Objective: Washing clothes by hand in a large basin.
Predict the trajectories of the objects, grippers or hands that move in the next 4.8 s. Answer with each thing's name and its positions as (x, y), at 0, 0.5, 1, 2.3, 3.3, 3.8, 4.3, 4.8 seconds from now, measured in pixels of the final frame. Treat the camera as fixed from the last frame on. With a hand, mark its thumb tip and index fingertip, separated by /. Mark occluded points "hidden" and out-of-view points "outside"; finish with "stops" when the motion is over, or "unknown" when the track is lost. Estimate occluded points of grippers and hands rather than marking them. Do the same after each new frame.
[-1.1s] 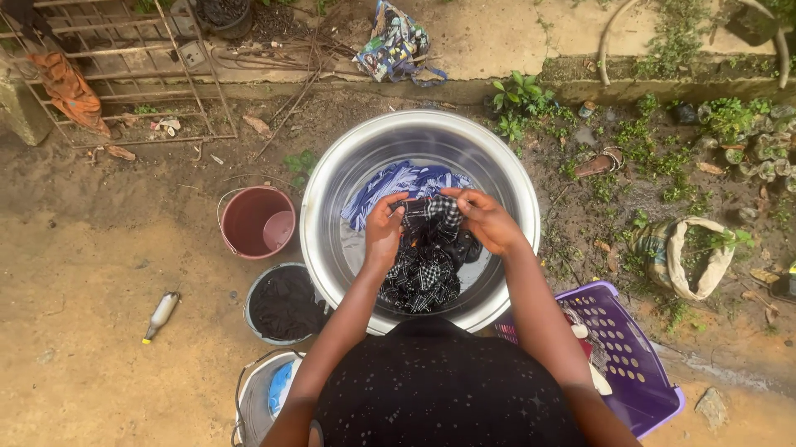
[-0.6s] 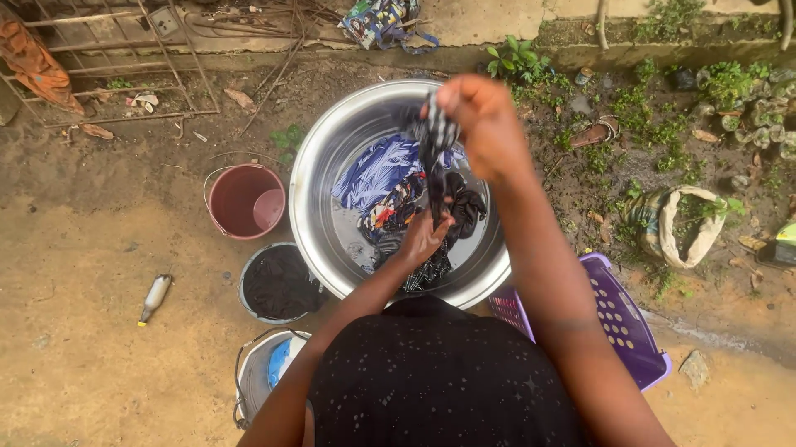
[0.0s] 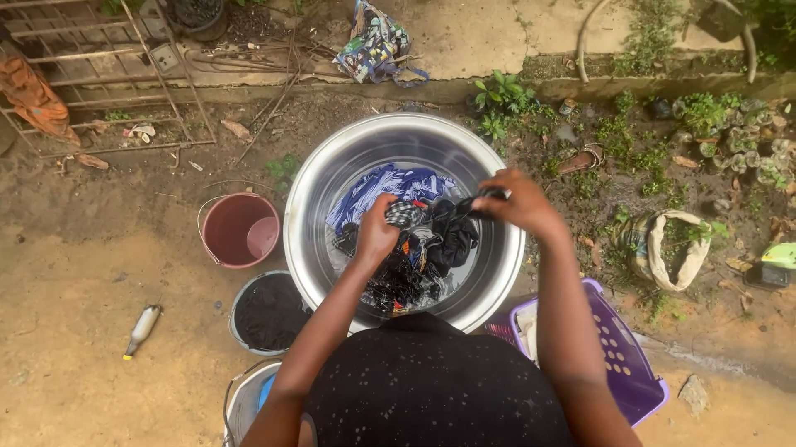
black and white checked garment: (410, 242) (401, 232) (396, 250) (416, 276) (408, 291) (406, 274) (410, 271) (412, 277)
left hand: (394, 220)/(395, 200) (401, 205)/(400, 177) (352, 234)/(338, 230) (404, 231)/(410, 232) (397, 245)/(408, 249) (396, 247)/(393, 224) (396, 244)/(396, 241) (401, 252)/(402, 250)
right hand: (477, 202)/(482, 174) (395, 247)/(397, 236) (425, 245)/(428, 228) (406, 226)/(403, 218) (402, 238)/(411, 252) (403, 249)/(413, 227) (419, 244)/(420, 245) (419, 257)/(417, 239)

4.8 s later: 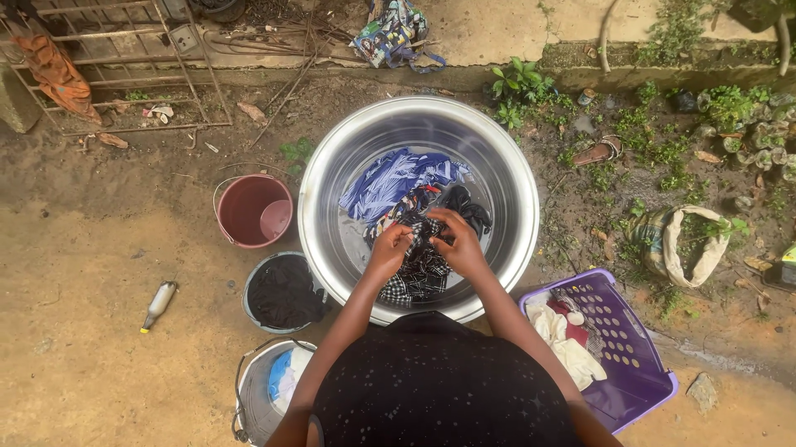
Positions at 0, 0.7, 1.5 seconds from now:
black and white checked garment: (419, 258) (455, 219) (419, 306)
left hand: (409, 233)/(410, 231) (375, 208)/(384, 207) (415, 329)/(406, 280)
right hand: (428, 239)/(426, 221) (538, 171)/(532, 149) (427, 299)/(409, 279)

